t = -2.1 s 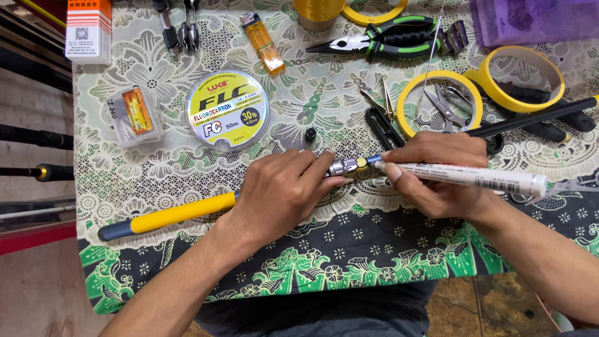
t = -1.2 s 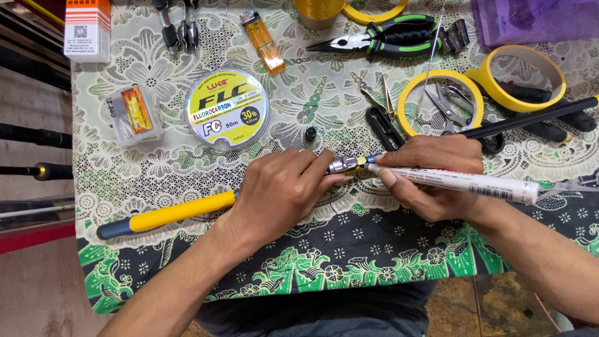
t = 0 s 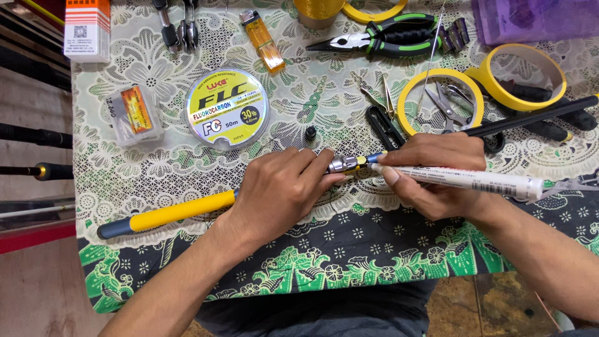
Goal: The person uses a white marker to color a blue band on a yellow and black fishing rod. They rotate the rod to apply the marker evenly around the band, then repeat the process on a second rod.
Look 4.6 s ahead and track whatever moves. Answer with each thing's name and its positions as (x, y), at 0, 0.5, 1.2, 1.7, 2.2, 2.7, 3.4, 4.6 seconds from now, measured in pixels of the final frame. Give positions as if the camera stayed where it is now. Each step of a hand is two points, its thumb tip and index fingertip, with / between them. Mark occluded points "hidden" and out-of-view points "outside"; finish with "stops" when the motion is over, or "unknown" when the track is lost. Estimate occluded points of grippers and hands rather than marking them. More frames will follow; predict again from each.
white marker pen: (457, 179) (459, 177) (462, 175) (463, 174) (469, 175) (459, 174) stops
right hand: (384, 168)/(373, 164) (386, 168)/(375, 163) (386, 163)/(378, 162) (387, 163)/(377, 161) (394, 164)/(388, 159) (386, 162)/(382, 157) (388, 163)/(383, 158) (389, 164)/(386, 162)

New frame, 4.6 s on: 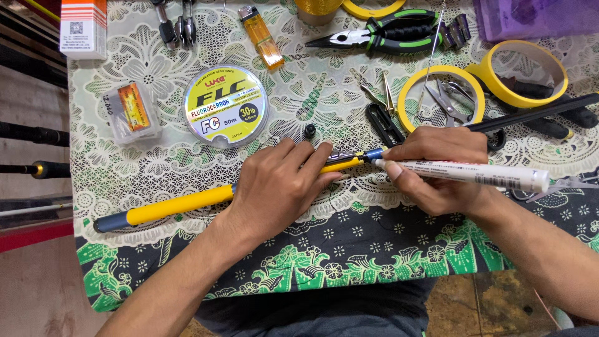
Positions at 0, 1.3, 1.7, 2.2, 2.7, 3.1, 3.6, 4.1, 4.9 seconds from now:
white marker pen: (461, 172) (454, 174) (453, 175) (451, 174) (450, 177) (462, 175) (458, 175) (464, 173) (454, 177)
left hand: (343, 172)/(327, 147) (343, 173)/(326, 148) (343, 172)/(325, 149) (342, 172)/(325, 150) (342, 173)/(325, 149) (342, 174)/(319, 158) (344, 175)/(317, 164) stops
right hand: (388, 161)/(386, 160) (382, 165)/(378, 158) (380, 165)/(377, 159) (380, 163)/(376, 157) (378, 168)/(376, 162) (389, 163)/(382, 154) (387, 163)/(382, 158) (389, 163)/(384, 160) (382, 166)/(378, 160)

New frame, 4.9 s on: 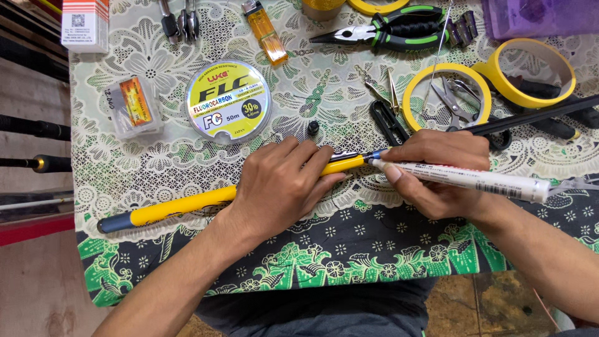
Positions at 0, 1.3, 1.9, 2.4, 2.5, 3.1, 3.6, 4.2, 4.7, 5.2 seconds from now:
white marker pen: (460, 177) (464, 174) (467, 174) (468, 173) (469, 173) (472, 171) (468, 173) (463, 174) stops

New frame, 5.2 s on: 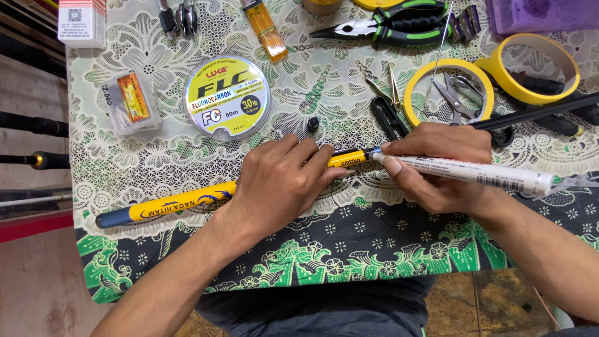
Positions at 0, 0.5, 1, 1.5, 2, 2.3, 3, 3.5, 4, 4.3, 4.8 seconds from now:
white marker pen: (461, 171) (464, 172) (465, 171) (468, 169) (471, 166) (470, 167) (474, 166) stops
right hand: (386, 157)/(383, 151) (389, 162)/(386, 157) (390, 161)/(387, 158) (392, 156)/(388, 153) (394, 152)/(390, 150) stops

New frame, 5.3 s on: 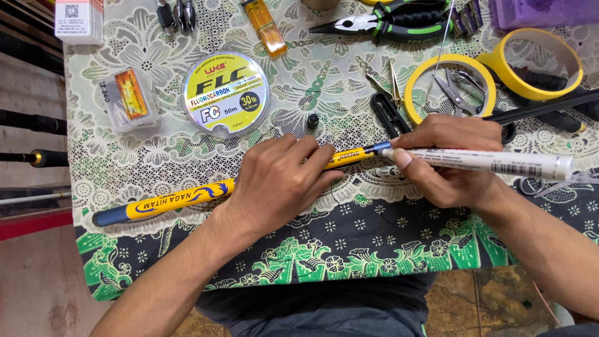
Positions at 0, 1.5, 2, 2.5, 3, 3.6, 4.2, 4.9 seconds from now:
white marker pen: (476, 161) (471, 162) (471, 161) (469, 163) (471, 157) (473, 159) (469, 162) (462, 163)
right hand: (397, 148)/(393, 146) (394, 149)/(391, 146) (393, 149)/(390, 146) (392, 151)/(389, 147) (392, 146)/(390, 142) (392, 150)/(388, 144) (388, 151)/(386, 144) (385, 150)/(379, 147)

